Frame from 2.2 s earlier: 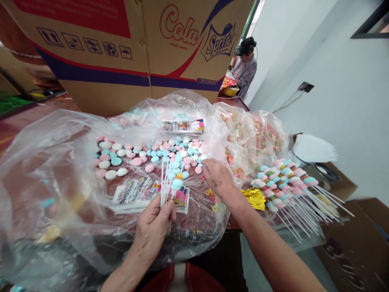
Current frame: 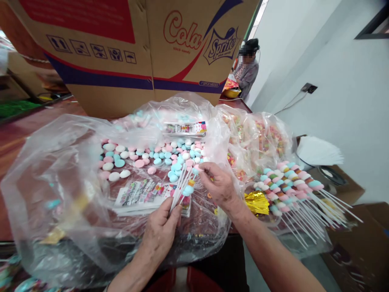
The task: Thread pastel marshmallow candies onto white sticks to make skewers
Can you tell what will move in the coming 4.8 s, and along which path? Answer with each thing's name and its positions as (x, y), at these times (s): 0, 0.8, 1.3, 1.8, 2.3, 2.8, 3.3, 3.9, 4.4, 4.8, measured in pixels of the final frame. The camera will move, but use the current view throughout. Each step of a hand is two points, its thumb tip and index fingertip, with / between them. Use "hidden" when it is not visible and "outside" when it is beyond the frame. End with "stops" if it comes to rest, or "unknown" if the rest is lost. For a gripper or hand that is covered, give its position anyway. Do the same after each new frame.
blue and pink marshmallow: (196, 170) (204, 168) (200, 173) (201, 171) (202, 171) (200, 175) (199, 181) (190, 190) (188, 181) (189, 180)
right hand: (202, 173)/(198, 171) (204, 168)/(207, 166) (201, 177)/(198, 173) (207, 168)/(200, 163) (206, 169)/(199, 165) (205, 180)/(198, 172) (203, 181)/(196, 176) (198, 190)/(189, 182) (216, 191)/(214, 197) (213, 193)/(212, 198)

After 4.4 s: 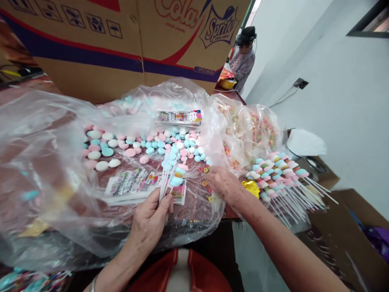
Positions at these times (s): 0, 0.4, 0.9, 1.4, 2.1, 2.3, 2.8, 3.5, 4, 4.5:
bunch of white sticks: (165, 180) (167, 177) (179, 180) (179, 181) (158, 177) (157, 176) (158, 177) (161, 178) (161, 178) (171, 176)
marshmallow skewer: (177, 179) (178, 179) (188, 185) (188, 184) (172, 176) (171, 175) (172, 176) (175, 175) (175, 176) (182, 176)
blue and pink marshmallow: (182, 170) (183, 169) (195, 176) (193, 176) (174, 171) (173, 169) (174, 168) (177, 169) (177, 169) (185, 171)
orange gummy ring: hidden (204, 183) (206, 165) (198, 170) (176, 162) (176, 160) (177, 160) (180, 161) (180, 160) (189, 164)
pink and white marshmallow: hidden hidden hidden hidden (183, 152) (184, 159) (189, 164) (198, 171) (196, 178) (198, 172)
left hand: (171, 195)/(169, 210) (172, 195)/(170, 210) (177, 200)/(175, 212) (177, 198)/(175, 211) (165, 194)/(167, 207) (165, 195)/(167, 207) (166, 195)/(167, 207) (167, 194)/(168, 207) (168, 194)/(168, 208) (173, 195)/(171, 208)
right hand: (210, 180)/(208, 186) (206, 182)/(205, 187) (206, 170)/(204, 167) (203, 174)/(196, 168) (185, 152)/(183, 153) (187, 162)/(182, 160) (200, 177)/(196, 178) (200, 171)/(195, 171) (199, 177)/(195, 182) (198, 173)/(196, 172)

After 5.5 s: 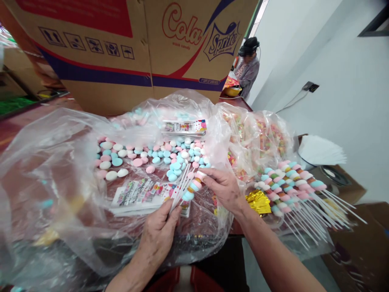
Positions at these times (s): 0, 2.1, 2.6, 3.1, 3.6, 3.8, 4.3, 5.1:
bunch of white sticks: (181, 188) hidden (164, 185) (166, 187) (171, 188) (170, 188) (173, 189) (178, 192)
marshmallow skewer: (192, 189) (299, 170) hidden hidden hidden hidden hidden hidden
right hand: (202, 178)/(196, 172) (298, 168)/(302, 157) (187, 168)/(180, 166) (202, 180)/(195, 180) (207, 181)/(200, 180) (200, 174)/(196, 175) (197, 178)/(193, 181) (202, 178)/(203, 175)

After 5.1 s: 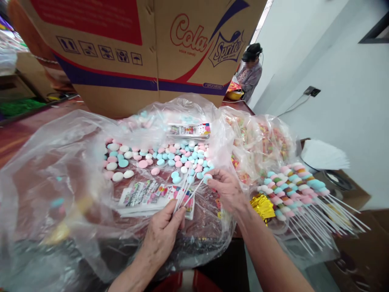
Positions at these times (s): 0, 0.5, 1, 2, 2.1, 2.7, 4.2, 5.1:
blue and pink marshmallow: (207, 178) (209, 176) (210, 175) (207, 179) (206, 178) (201, 181) (191, 191) (197, 195)
right hand: (206, 181)/(207, 177) (209, 179)/(212, 175) (210, 180)/(213, 175) (208, 183)/(203, 177) (207, 183)/(202, 176) (204, 186)/(198, 179) (216, 182)/(211, 181) (211, 180)/(208, 175)

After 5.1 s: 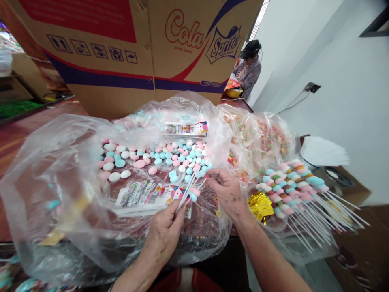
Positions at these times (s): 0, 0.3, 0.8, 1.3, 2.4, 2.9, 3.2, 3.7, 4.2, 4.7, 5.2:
bunch of white sticks: (185, 195) (185, 194) (186, 194) (186, 193) (175, 188) (175, 189) (180, 191) stops
blue and pink marshmallow: (194, 195) (194, 194) (193, 195) (195, 195) (186, 190) (185, 189) (190, 192) (190, 191) (189, 192) (183, 199) (184, 199)
red gummy ring: (207, 176) (206, 177) (200, 182) (201, 187) (188, 182) (188, 182) (193, 185) (193, 185) (192, 185) (185, 193) (187, 192)
blue marshmallow: hidden hidden hidden hidden (203, 173) (204, 171) (205, 169) (203, 170) (199, 175) (187, 190) (191, 185)
right hand: (209, 179)/(206, 174) (208, 180)/(206, 174) (206, 184)/(202, 181) (210, 183)/(207, 176) (202, 175)/(199, 171) (198, 178)/(192, 173) (207, 168)/(209, 166) (205, 171)/(205, 167) (201, 178)/(198, 172) (192, 191)/(184, 184) (222, 187)/(213, 185)

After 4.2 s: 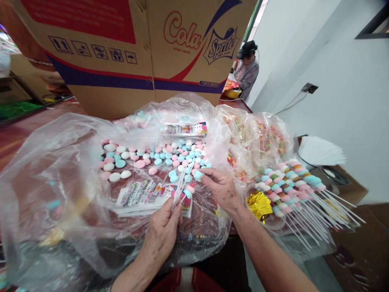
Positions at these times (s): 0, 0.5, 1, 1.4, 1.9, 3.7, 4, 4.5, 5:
blue and pink marshmallow: (188, 191) (182, 199) (184, 198) (184, 199) (180, 196) hidden (185, 200) (185, 200) (182, 199)
red gummy ring: (191, 185) (184, 193) (187, 192) (186, 193) (183, 189) hidden (189, 193) (189, 192) (185, 192)
blue marshmallow: (198, 175) (186, 189) (191, 185) (190, 185) (186, 181) hidden (193, 187) (193, 186) (189, 186)
green gummy ring: hidden hidden hidden hidden hidden hidden (203, 172) (197, 179) (192, 179)
right hand: (201, 178)/(197, 172) (192, 191)/(183, 184) (221, 186)/(212, 184) (217, 184)/(213, 185) (218, 187)/(213, 185) (197, 183)/(192, 182) (204, 172)/(202, 170) (201, 180)/(195, 174) (201, 180)/(194, 169)

